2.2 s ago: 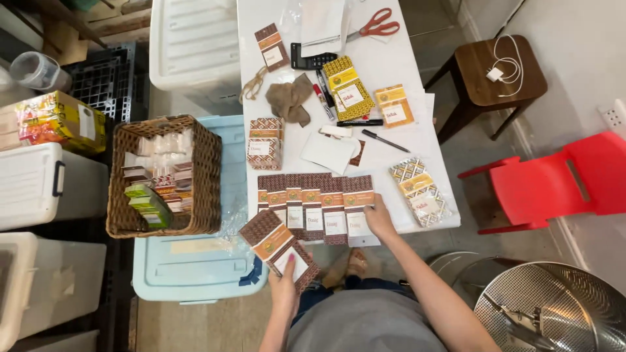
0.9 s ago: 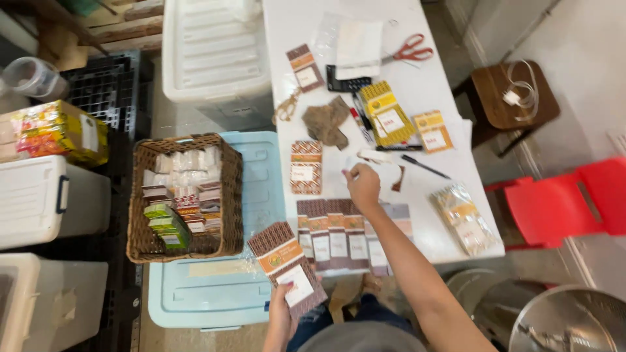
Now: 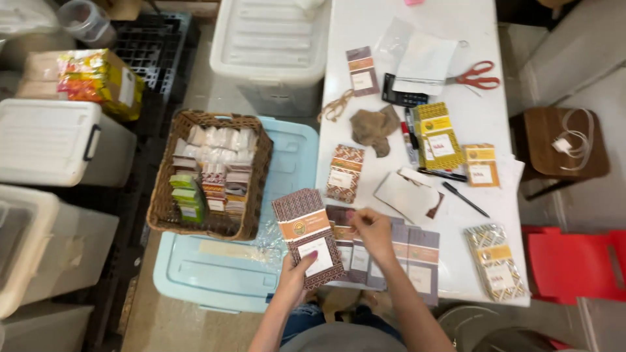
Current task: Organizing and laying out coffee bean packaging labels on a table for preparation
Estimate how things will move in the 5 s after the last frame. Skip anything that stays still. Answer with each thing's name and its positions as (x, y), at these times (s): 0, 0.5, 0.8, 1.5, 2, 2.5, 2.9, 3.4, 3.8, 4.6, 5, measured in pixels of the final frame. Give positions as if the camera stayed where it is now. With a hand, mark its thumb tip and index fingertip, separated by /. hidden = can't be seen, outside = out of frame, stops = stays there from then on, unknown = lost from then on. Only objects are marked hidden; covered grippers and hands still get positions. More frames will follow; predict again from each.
stack of brown patterned labels: (308, 238) (322, 240) (325, 251) (334, 262) (316, 252) (326, 245) (323, 243) (328, 239) (341, 255) (351, 251) (340, 251)
stack of brown patterned labels: hidden hidden hidden hidden (381, 260) (369, 269) (389, 268) (382, 273) (397, 282) (418, 280) (424, 277)
left hand: (316, 254)/(312, 243) (327, 259)/(329, 247) (333, 269)/(326, 254) (343, 281)/(337, 262) (319, 271)/(315, 257) (342, 273)/(317, 258) (334, 270)/(330, 251) (346, 271)/(343, 254) (352, 278)/(348, 263) (356, 275)/(354, 262) (348, 270)/(338, 255)
right hand: (352, 215)/(350, 219) (375, 238)/(385, 226) (359, 251)/(359, 240) (358, 263)/(356, 258) (390, 254)/(388, 240) (371, 256)/(374, 264) (401, 256)/(397, 247) (387, 259)/(387, 258) (399, 268)/(390, 254) (430, 274)/(421, 250) (431, 268)/(463, 240)

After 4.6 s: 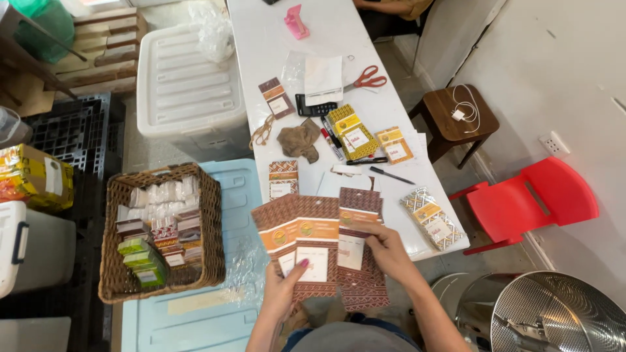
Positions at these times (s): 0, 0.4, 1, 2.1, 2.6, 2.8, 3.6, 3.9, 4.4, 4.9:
stack of brown patterned labels: (298, 242) (291, 248) (299, 246) (309, 247) (274, 251) (300, 249) (339, 261) (300, 275) (288, 283) (291, 276)
stack of brown patterned labels: (360, 246) (364, 242) (342, 256) (362, 251) (368, 253) (349, 285) (394, 270) (413, 251) (392, 243) (387, 241)
left hand: (308, 262)/(304, 252) (301, 261)/(292, 254) (313, 260)/(311, 247) (317, 262)/(309, 247) (293, 258)/(271, 267) (322, 276)/(320, 266) (351, 273)/(348, 268) (312, 279)/(305, 273) (300, 285)/(293, 282) (302, 279)/(295, 275)
right hand: (369, 238)/(353, 220) (366, 232)/(383, 201) (342, 243)/(331, 239) (363, 230)/(352, 231) (371, 251)/(367, 244) (353, 279)/(377, 233) (376, 261)/(408, 220) (396, 234)/(410, 209) (375, 231)/(391, 208) (372, 229)/(390, 208)

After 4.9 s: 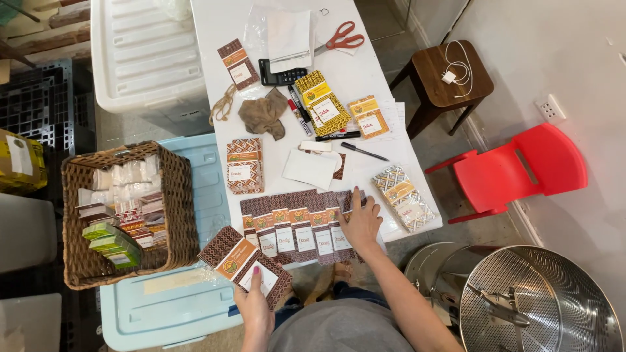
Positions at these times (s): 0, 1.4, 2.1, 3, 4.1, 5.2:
stack of brown patterned labels: (245, 266) (260, 259) (231, 276) (257, 235) (246, 251) (247, 256)
white and gold patterned label stack: (403, 198) (381, 163) stops
left hand: (255, 269)/(250, 264) (268, 263)/(270, 249) (240, 276)/(239, 267) (258, 253)/(260, 251) (248, 262)/(250, 251) (248, 269)/(246, 259)
right hand: (338, 211)/(357, 188) (346, 170)/(359, 143) (286, 131)/(284, 131) (269, 218)/(273, 220) (299, 224)/(295, 214) (310, 229)/(305, 201)

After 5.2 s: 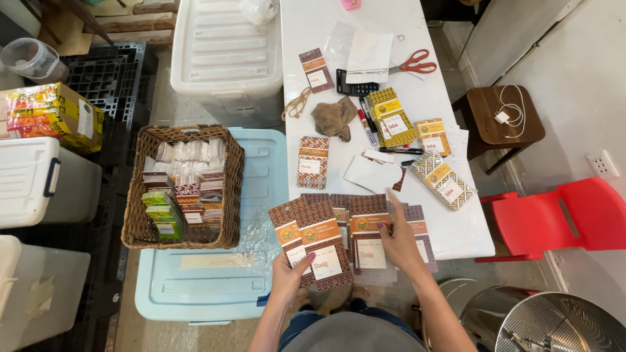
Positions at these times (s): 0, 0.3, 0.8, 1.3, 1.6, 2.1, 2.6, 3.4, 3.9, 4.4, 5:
stack of brown patterned labels: (313, 242) (337, 251) (355, 259) (403, 273) (429, 268) (463, 256) (445, 244) (446, 241) (457, 245) (461, 244) (455, 242)
left hand: (314, 255)/(310, 246) (324, 255)/(323, 247) (355, 272)/(336, 255) (393, 295)/(394, 279) (411, 290)/(411, 265) (413, 290)/(410, 277) (387, 283)/(386, 266) (371, 272)/(375, 260) stops
right hand: (379, 227)/(378, 201) (349, 238)/(352, 240) (360, 245)/(364, 240) (408, 257)/(415, 233) (413, 262)/(446, 239) (440, 245)/(465, 219) (422, 233)/(442, 208) (423, 232)/(441, 208) (436, 236)/(448, 213) (439, 231)/(447, 205) (432, 231)/(445, 208)

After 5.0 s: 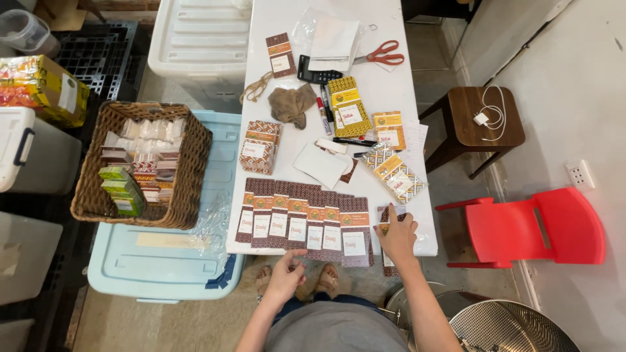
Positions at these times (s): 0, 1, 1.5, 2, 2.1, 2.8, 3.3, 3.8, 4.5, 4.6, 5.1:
white and gold patterned label stack: (393, 174) (393, 174) (393, 174) (393, 174) (393, 174) (393, 174) (385, 163) (341, 139) (315, 149) stops
black pen: (360, 154) (360, 154) (360, 154) (360, 154) (360, 154) (360, 154) (360, 154) (360, 154) (360, 154) (361, 155) (351, 180)
left hand: (302, 265)/(308, 254) (290, 263)/(297, 254) (302, 269)/(298, 247) (306, 264)/(305, 242) (306, 259)/(305, 240) (305, 254)/(301, 241) (297, 250)/(295, 239) (293, 250)/(288, 235) (251, 246)/(250, 237) (247, 246)/(249, 236) (239, 244)/(251, 230)
right hand: (376, 226)/(392, 204) (379, 225)/(392, 209) (378, 226)/(390, 212) (377, 225)/(389, 211) (375, 225)/(389, 209) (369, 196)/(379, 172) (381, 185)/(393, 145) (332, 158)/(349, 124) (364, 158)/(365, 153) (367, 157)/(367, 151) (349, 185)/(356, 178)

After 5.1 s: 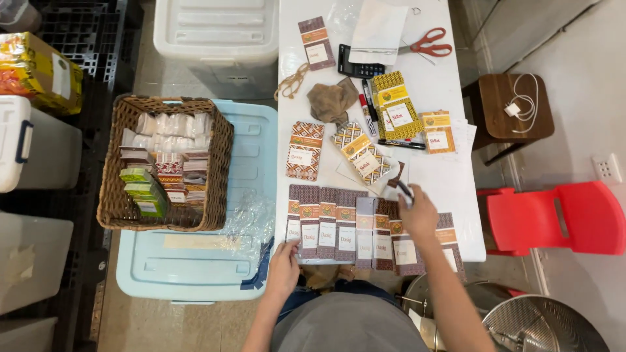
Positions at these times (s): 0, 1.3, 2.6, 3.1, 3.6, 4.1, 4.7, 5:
black pen: (405, 191) (362, 261) (387, 258) (390, 257) stops
left hand: (289, 256)/(299, 241) (343, 261)/(357, 248) (363, 268)/(367, 257) (360, 273)/(361, 252) (352, 275)/(348, 248) stops
right hand: (403, 196)/(408, 187) (371, 269)/(366, 245) (404, 265)/(398, 242) (405, 266)/(399, 243) (402, 262)/(396, 245) stops

